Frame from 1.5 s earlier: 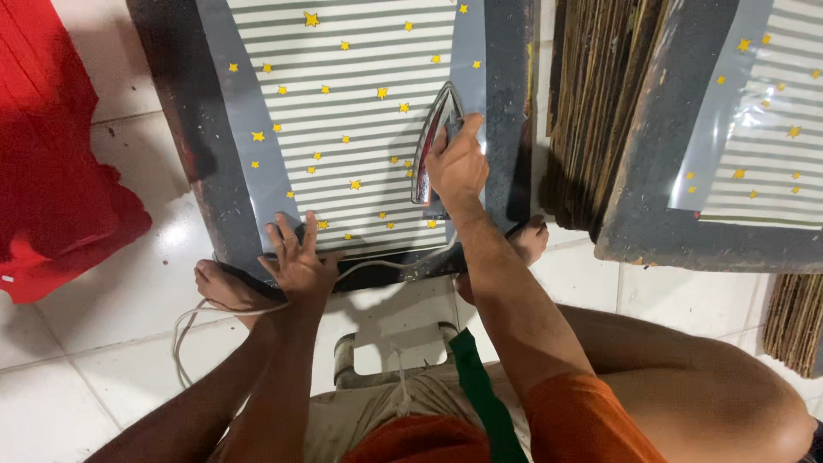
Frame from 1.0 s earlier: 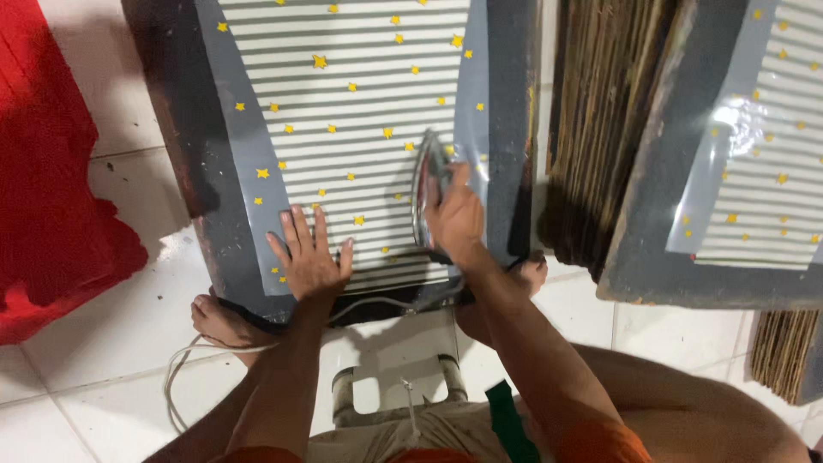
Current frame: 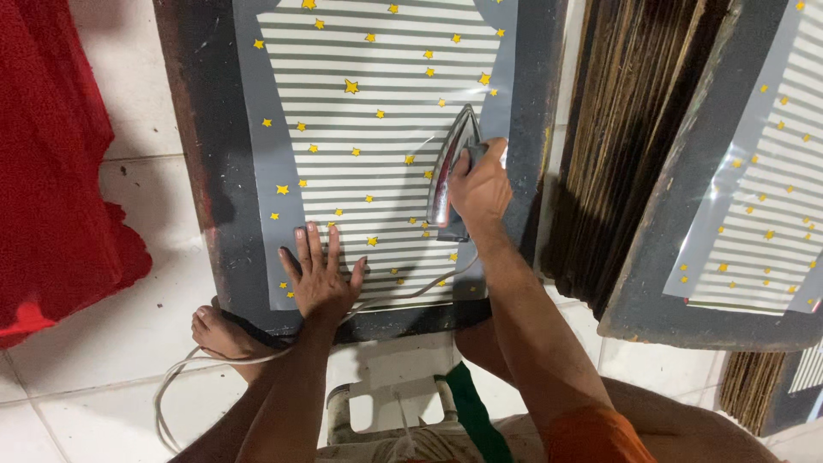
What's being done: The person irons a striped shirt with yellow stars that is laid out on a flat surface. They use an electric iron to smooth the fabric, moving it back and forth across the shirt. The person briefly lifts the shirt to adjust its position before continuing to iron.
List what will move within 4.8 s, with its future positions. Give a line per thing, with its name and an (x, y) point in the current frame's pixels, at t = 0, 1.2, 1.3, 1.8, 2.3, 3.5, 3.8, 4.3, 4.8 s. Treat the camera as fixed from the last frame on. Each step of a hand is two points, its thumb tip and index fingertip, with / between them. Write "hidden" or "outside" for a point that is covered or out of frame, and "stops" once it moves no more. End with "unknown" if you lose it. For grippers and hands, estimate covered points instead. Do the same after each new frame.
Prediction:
chrome electric iron: (455, 171) (434, 153) (433, 152) (383, 154) (355, 116) (306, 142) (315, 186) (322, 250) (332, 283)
left hand: (361, 260)/(334, 226) (361, 260)/(333, 226) (361, 259)/(333, 226) (361, 260)/(331, 226) (362, 262)/(330, 225) (325, 261)/(307, 232) (300, 287)/(274, 268) (302, 299)/(273, 272) (312, 299)/(276, 265)
right hand: (465, 154)/(483, 146) (437, 134)/(453, 126) (437, 135)/(453, 127) (378, 145)/(390, 132) (348, 99)/(362, 87) (301, 135)/(315, 116) (307, 174)/(318, 155) (318, 244)/(328, 226) (332, 284)/(340, 263)

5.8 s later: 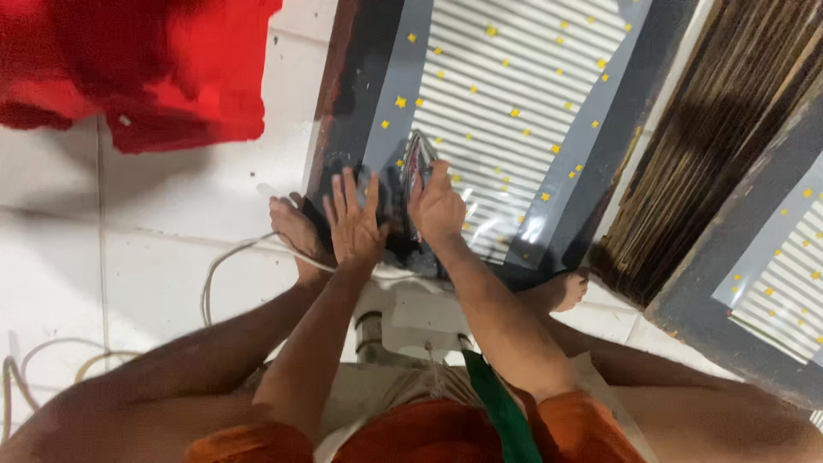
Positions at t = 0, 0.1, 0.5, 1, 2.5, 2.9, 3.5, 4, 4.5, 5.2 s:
chrome electric iron: (419, 185) (428, 188) (427, 159) (420, 148) (467, 164) (529, 194) (517, 206) (539, 199) (576, 112) (598, 86)
left hand: (389, 220)/(368, 176) (385, 225)/(367, 174) (390, 223)/(367, 175) (389, 225)/(365, 173) (405, 237)/(407, 172) (409, 233)/(410, 171) (413, 235)/(416, 172) (475, 181)/(463, 141) (463, 190)/(457, 148) (460, 194)/(457, 148)
right hand: (418, 177)/(432, 166) (427, 176)/(445, 166) (429, 149)/(443, 139) (419, 138)/(435, 127) (462, 161)/(475, 150) (533, 193)/(546, 188) (509, 210)/(519, 207) (534, 200)/(546, 195) (580, 103)/(594, 103) (612, 73)/(625, 74)

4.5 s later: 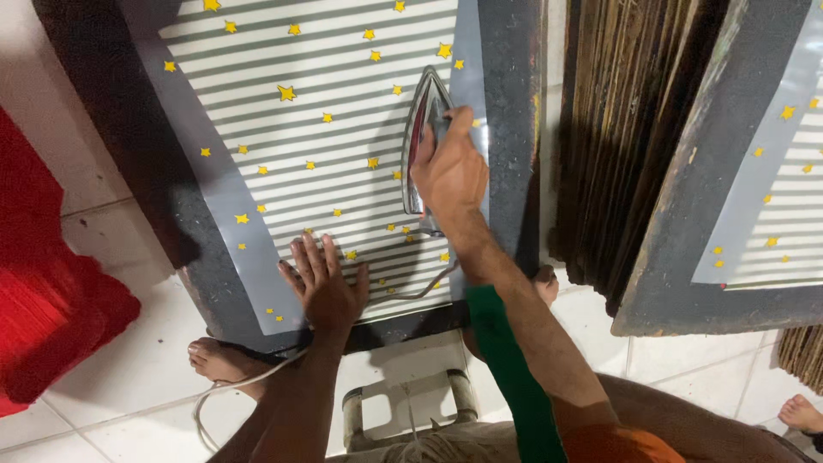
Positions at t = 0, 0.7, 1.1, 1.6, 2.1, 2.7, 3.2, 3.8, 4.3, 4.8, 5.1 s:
chrome electric iron: (428, 145) (438, 102) (439, 103) (436, 111) (431, 112) (431, 112) (397, 103) (378, 85) (335, 143) (304, 129) (299, 140)
left hand: (363, 264)/(325, 234) (362, 268)/(326, 234) (362, 268)/(326, 234) (269, 257)/(256, 255) (286, 266)/(246, 227) (277, 263)/(239, 229) (274, 263)/(235, 230) stops
right hand: (427, 134)/(445, 122) (445, 80)/(464, 69) (445, 77)/(465, 67) (444, 81)/(462, 72) (444, 80)/(462, 67) (448, 80)/(464, 70) (399, 79)/(413, 63) (376, 59)/(391, 42) (332, 127)/(344, 110) (296, 110)/(307, 91) (293, 128)/(306, 106)

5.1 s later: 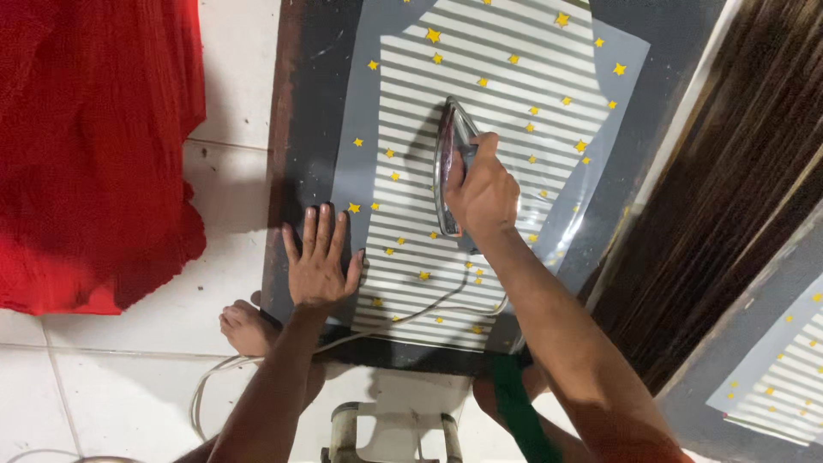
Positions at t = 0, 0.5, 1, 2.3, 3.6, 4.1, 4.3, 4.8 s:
chrome electric iron: (457, 171) (456, 178) (397, 167) (454, 83) (482, 59) (492, 42) (489, 47) (537, 75)
left hand: (360, 255)/(345, 216) (360, 256)/(345, 216) (358, 256)/(343, 217) (457, 80)/(426, 23) (490, 52)/outside (496, 35)/outside (496, 35)/outside (542, 72)/(548, 18)
right hand: (459, 160)/(476, 148) (455, 163)/(472, 151) (388, 155)/(406, 144) (529, 262)/(581, 198) (530, 261)/(579, 200) (522, 261)/(573, 202) (523, 258)/(573, 202) (528, 257)/(572, 202)

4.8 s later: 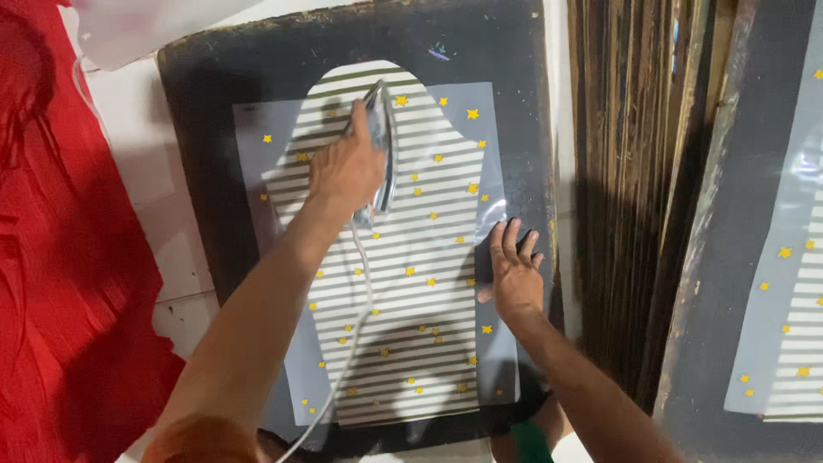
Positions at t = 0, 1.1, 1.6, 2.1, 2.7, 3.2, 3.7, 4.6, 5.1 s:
chrome electric iron: (372, 153) (394, 124) (393, 123) (392, 121) (367, 169) (337, 196) (309, 142) (427, 167) (434, 170)
left hand: (371, 151)/(358, 108) (391, 118)/(381, 67) (388, 117)/(377, 66) (389, 118)/(379, 67) (368, 174)/(355, 132) (333, 208)/(318, 164) (299, 141)/(277, 93) (427, 175)/(424, 123) (431, 171)/(427, 124)
right hand: (484, 290)/(500, 225) (489, 243)/(510, 196) (475, 201)/(471, 130) (513, 207)/(481, 129) (507, 202)/(484, 129) (504, 203)/(484, 125) (511, 203)/(487, 129) (507, 204)/(484, 125) (499, 221)/(509, 186)

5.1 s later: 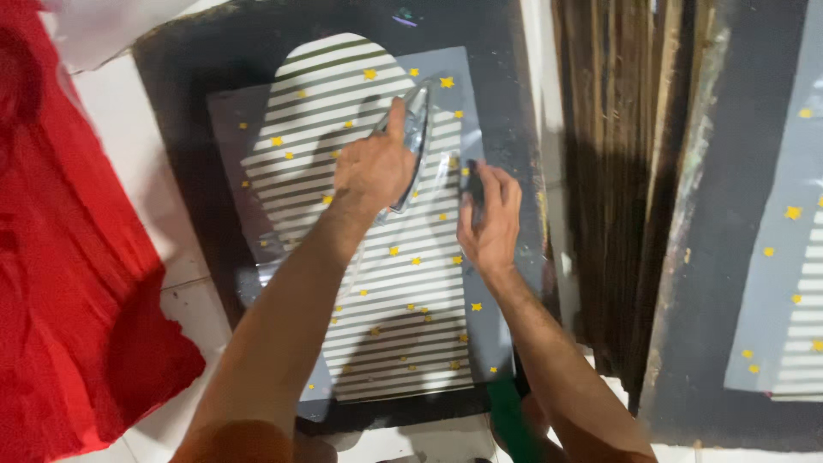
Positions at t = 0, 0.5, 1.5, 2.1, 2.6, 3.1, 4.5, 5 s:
chrome electric iron: (404, 149) (363, 154) (366, 161) (370, 164) (365, 171) (388, 151) (413, 154) (384, 164)
left hand: (401, 151)/(392, 102) (308, 179)/(269, 145) (215, 280)/(208, 276) (222, 289)/(183, 272) (189, 396)/(191, 400) (276, 393)/(273, 400) (226, 367)/(215, 327) (284, 317)/(260, 281)
right hand: (471, 197)/(478, 161) (352, 124)/(379, 76) (371, 126)/(362, 81) (380, 127)/(367, 88) (368, 133)/(360, 101) (402, 127)/(428, 87) (418, 136)/(447, 117) (379, 147)/(401, 121)

